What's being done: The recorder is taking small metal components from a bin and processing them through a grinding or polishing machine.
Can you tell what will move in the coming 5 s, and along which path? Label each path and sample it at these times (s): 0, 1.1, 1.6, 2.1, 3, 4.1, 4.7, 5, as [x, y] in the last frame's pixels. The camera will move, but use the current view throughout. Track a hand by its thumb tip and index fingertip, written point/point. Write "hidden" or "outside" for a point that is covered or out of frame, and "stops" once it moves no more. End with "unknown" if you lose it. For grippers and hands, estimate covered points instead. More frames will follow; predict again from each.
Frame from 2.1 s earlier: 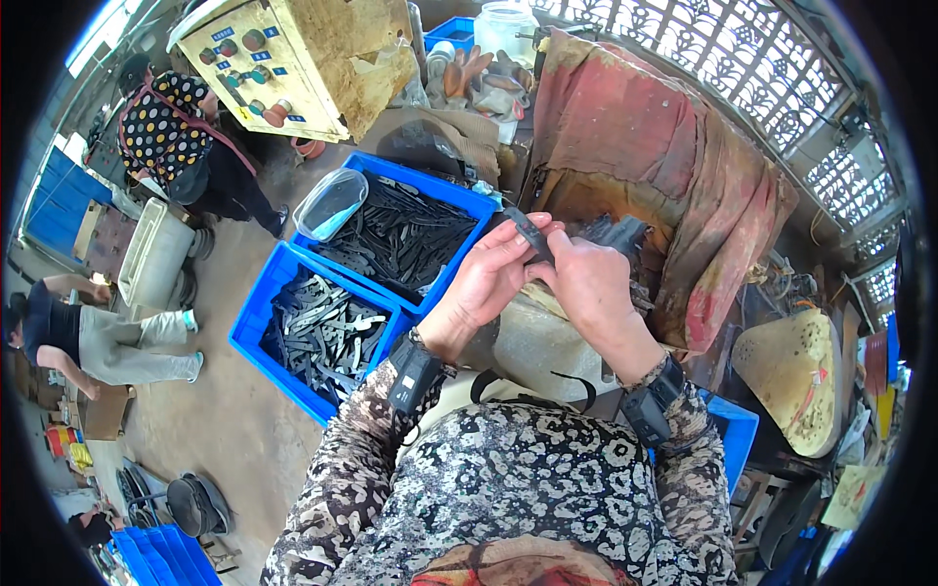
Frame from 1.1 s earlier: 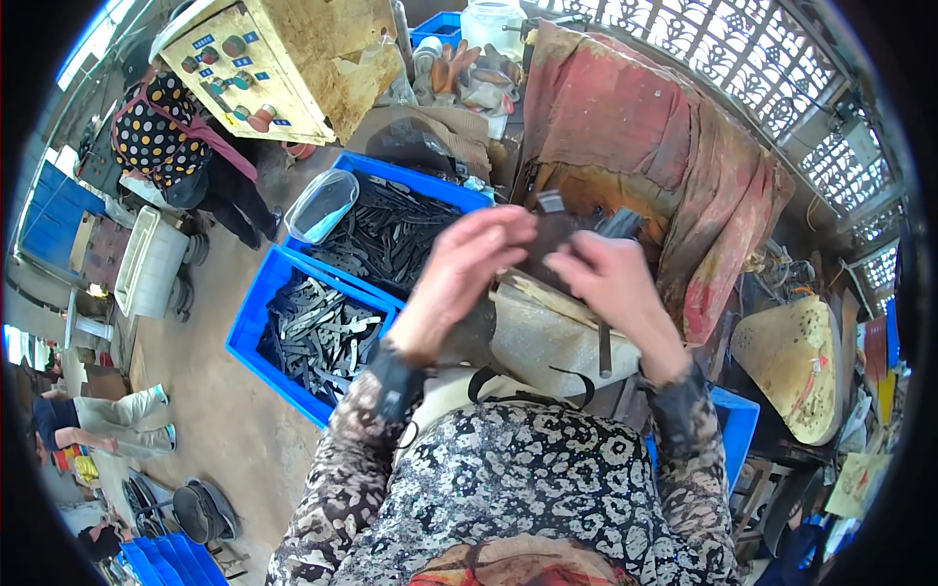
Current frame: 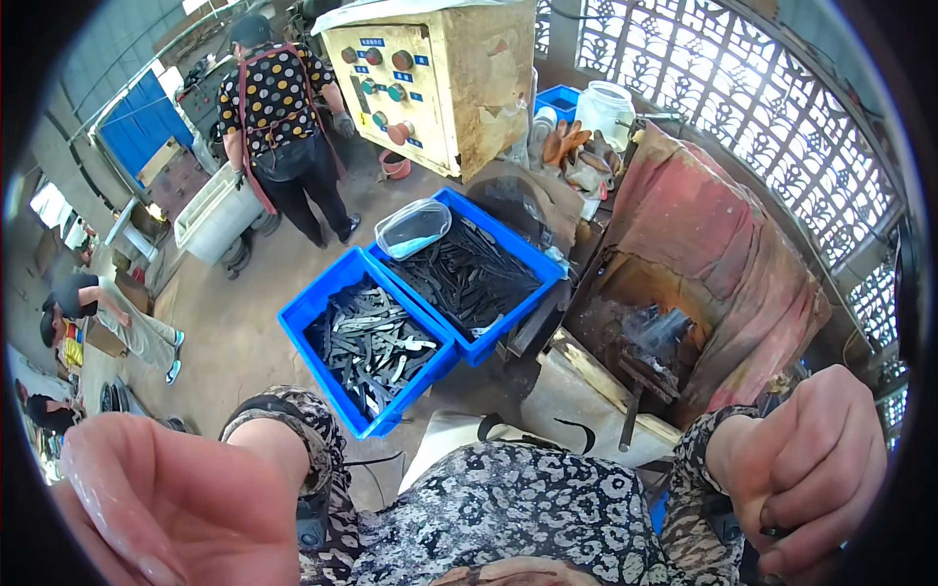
flat dark metal blade blank: hidden [723, 95] [751, 270] [718, 409] [703, 498] hidden hidden hidden
flat dark metal blade blank: hidden hidden hidden hidden hidden [463, 276] [439, 275] [627, 304]

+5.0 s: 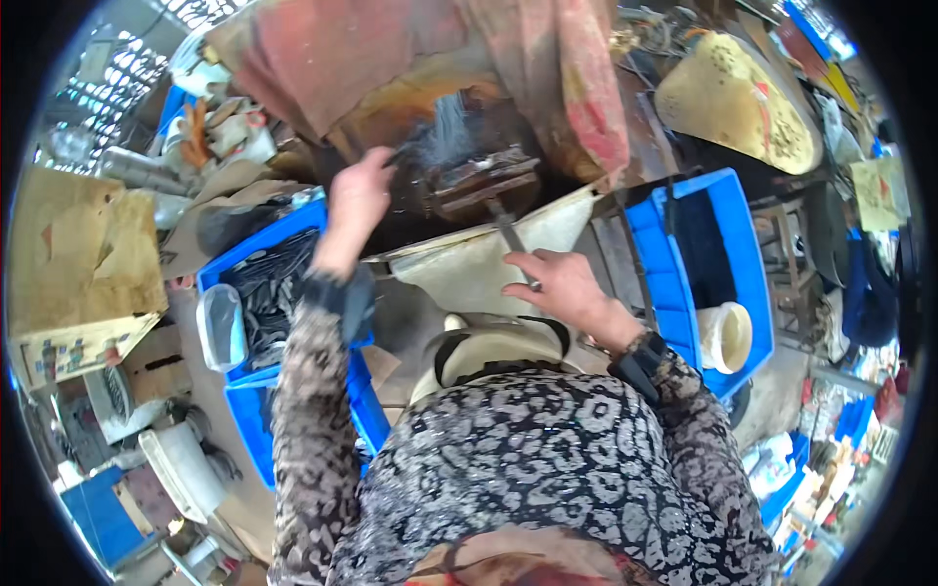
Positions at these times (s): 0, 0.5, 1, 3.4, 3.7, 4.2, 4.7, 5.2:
flat dark metal blade blank: [402, 151] [462, 164] hidden hidden hidden hidden hidden hidden
metal grinder clamp with lever handle: [490, 190] [490, 191] [470, 154] [456, 122] stops
left hand: [386, 174]/[387, 160] [425, 182]/[442, 169] [393, 200]/[395, 184] unknown
right hand: [508, 294]/[509, 263] [512, 280]/[512, 264] [486, 174]/[502, 162] unknown

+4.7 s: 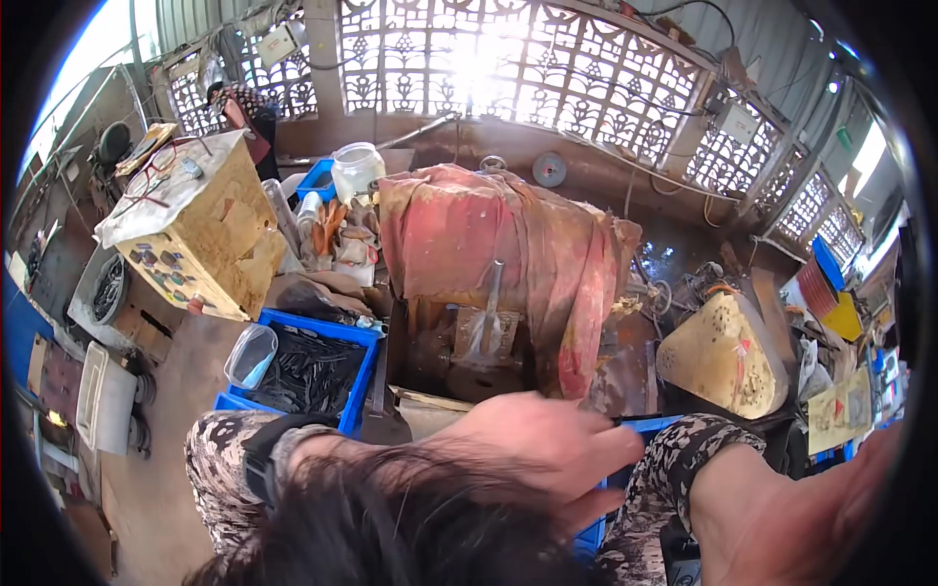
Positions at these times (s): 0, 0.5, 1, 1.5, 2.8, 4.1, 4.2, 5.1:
left hand: [595, 497]/[617, 453] [455, 534]/[561, 458] [469, 524]/[518, 456] [425, 411]/[423, 338] [330, 397]/[330, 387] [264, 439]/[259, 433] [253, 436]/[248, 432] [257, 494]/[255, 491]

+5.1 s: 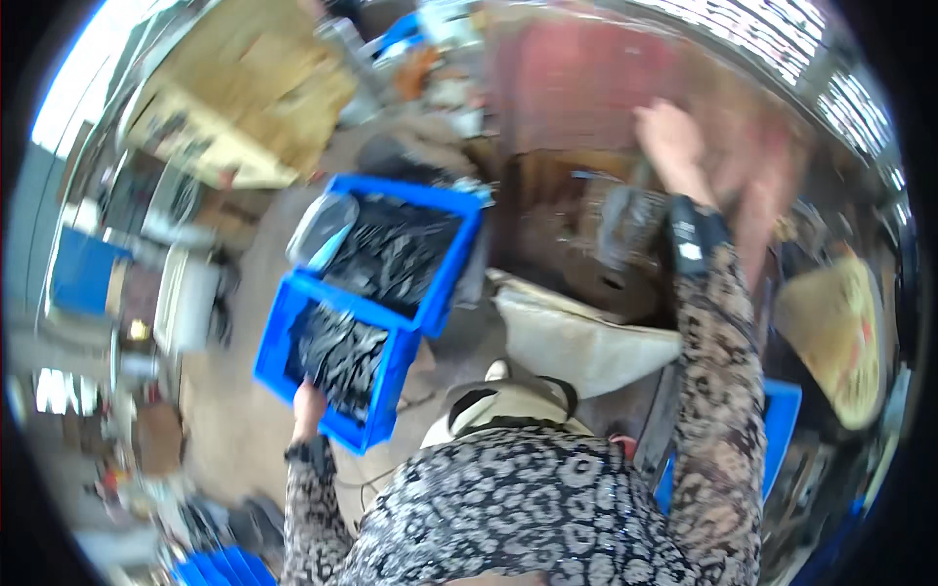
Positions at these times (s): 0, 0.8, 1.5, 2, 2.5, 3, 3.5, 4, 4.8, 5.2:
flat dark metal blade blank: hidden hidden hidden hidden hidden hidden hidden [660, 277] [595, 391] [593, 398]
flat dark metal blade blank: hidden hidden hidden hidden [455, 249] [581, 220] [571, 224] [591, 233] [606, 252] hidden
metal grinder clamp with lever handle: [621, 223] [621, 223] [621, 223] [621, 223] [622, 256] [621, 289] stops
left hand: [318, 390]/[317, 386] [398, 266]/[398, 267] [418, 255]/[417, 247] [431, 280]/[428, 279] [444, 268]/[452, 247] [564, 243]/[577, 237] [561, 252]/[554, 257] [560, 259]/[583, 233] [573, 248]/[592, 246] [573, 252]/[593, 250]
right hand: [638, 111]/[650, 121] [676, 117]/[693, 120] [693, 111]/[712, 123] [692, 99]/[705, 100] [671, 220]/[678, 222] [598, 383]/[605, 372] [614, 358]/[619, 343] [638, 295]/[633, 284] [592, 399]/[596, 377] [601, 397]/[599, 376]

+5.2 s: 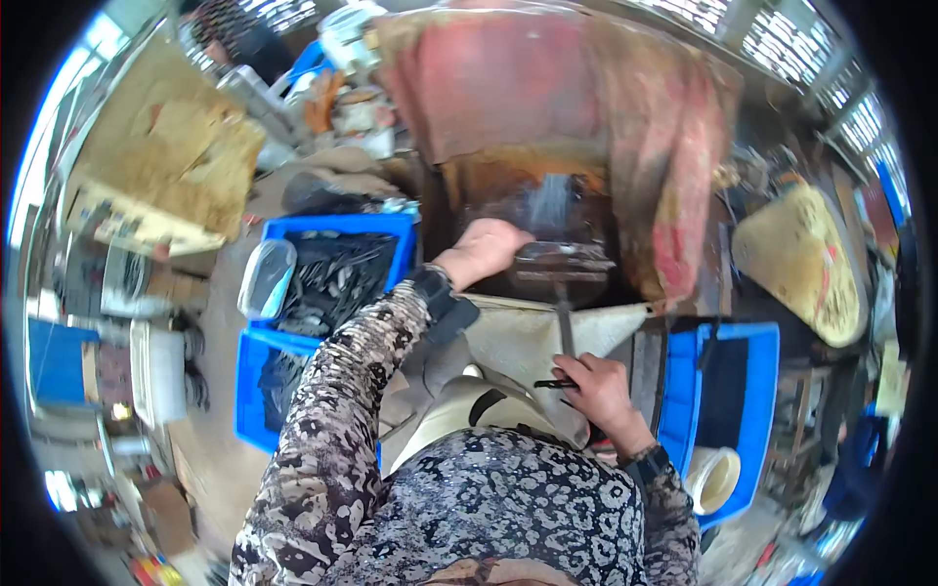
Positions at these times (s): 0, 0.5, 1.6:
flat dark metal blade blank: [557, 384] [607, 124] [625, 238]
metal grinder clamp with lever handle: [561, 267] [569, 206] [569, 206]
left hand: [508, 247]/[527, 241] [327, 320]/[331, 310] [303, 398]/[302, 387]
right hand: [565, 380]/[557, 361] [597, 135]/[605, 125] [618, 248]/[626, 244]

